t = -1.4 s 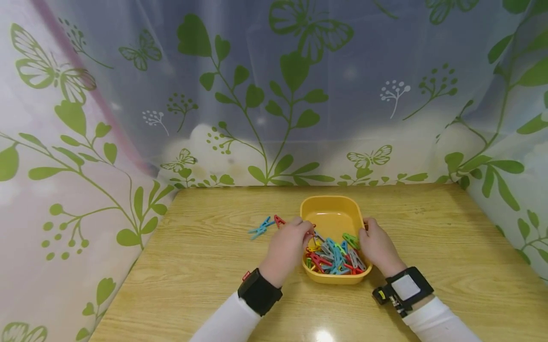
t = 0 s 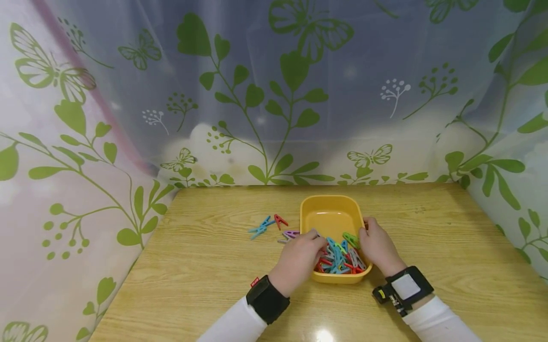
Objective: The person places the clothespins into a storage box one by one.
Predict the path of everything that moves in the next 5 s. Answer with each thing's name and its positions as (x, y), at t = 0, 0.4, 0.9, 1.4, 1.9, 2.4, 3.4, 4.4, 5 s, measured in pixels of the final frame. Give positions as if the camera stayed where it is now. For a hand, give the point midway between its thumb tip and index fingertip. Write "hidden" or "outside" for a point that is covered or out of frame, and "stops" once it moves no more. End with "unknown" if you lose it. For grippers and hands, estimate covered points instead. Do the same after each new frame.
gray clothespin: (283, 240) (283, 240) (283, 240) (283, 240) (289, 240) (288, 240) (296, 222) (310, 239) (314, 245)
left hand: (322, 245) (319, 244) (293, 227) (280, 233) (280, 239) (278, 240) (287, 225) (300, 238) (304, 242)

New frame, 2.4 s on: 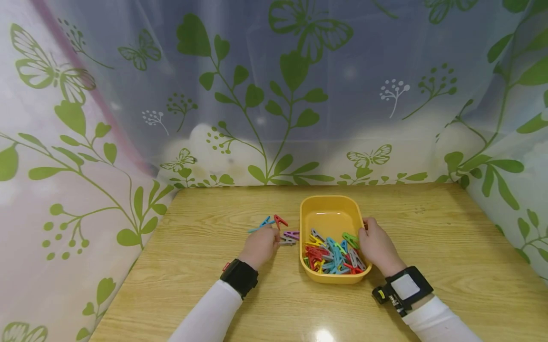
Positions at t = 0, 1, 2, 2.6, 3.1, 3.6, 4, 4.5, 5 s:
gray clothespin: (288, 240) (295, 222) (309, 239) (313, 245) (318, 249) stops
left hand: (278, 240) (287, 226) (300, 238) (304, 242) (308, 247) (308, 245) (294, 232) (263, 229) (255, 236)

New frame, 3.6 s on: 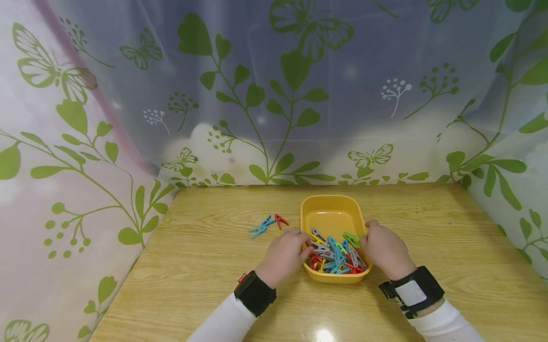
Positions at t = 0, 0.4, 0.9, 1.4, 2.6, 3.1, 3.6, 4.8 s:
light blue clothespin: (259, 230) (259, 230) (259, 230) (261, 229) (275, 220) (303, 233) (324, 245) (324, 247)
left hand: (309, 245) (295, 232) (264, 229) (256, 235) (270, 226) (295, 237) (312, 249) (297, 232)

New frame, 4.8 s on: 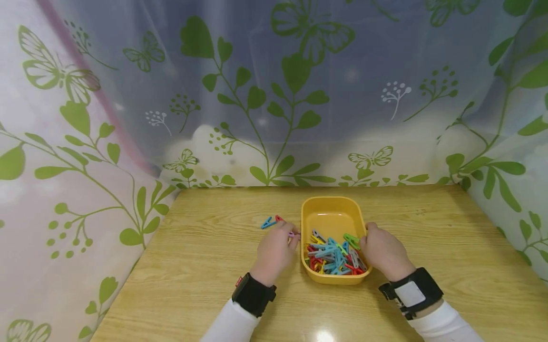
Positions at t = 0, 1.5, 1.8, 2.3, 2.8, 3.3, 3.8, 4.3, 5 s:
purple clothespin: (294, 236) (297, 238) (297, 240) (292, 230) (318, 238) (328, 249) (328, 253) (323, 252) (323, 252)
left hand: (298, 233) (296, 237) (294, 239) (294, 229) (318, 236) (327, 247) (328, 250) (311, 235) (280, 222)

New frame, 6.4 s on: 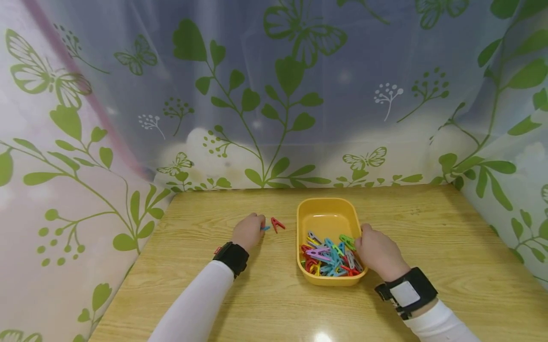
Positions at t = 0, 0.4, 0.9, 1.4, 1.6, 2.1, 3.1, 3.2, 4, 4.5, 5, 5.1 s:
blue clothespin: (265, 228) (263, 230) (274, 218) (308, 234) (312, 238) (312, 242) (306, 245) stops
left hand: (264, 228) (265, 229) (275, 220) (310, 234) (313, 237) (314, 240) (288, 224) (286, 224) (277, 227) stops

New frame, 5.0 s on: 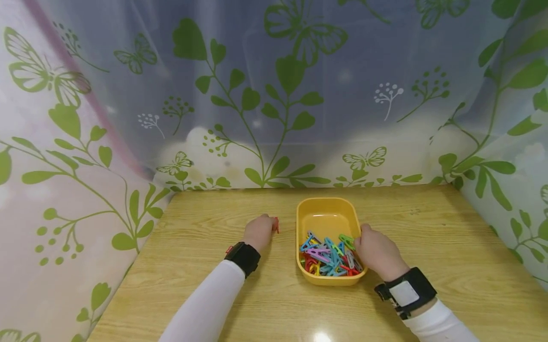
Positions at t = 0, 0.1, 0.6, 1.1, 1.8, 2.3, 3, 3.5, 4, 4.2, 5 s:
red clothespin: (276, 225) (276, 225) (275, 225) (272, 225) (297, 217) (309, 228) (312, 230) (308, 238) stops
left hand: (274, 226) (274, 225) (271, 226) (271, 226) (298, 216) (311, 227) (311, 232) (308, 228) (302, 226) (299, 223) unknown

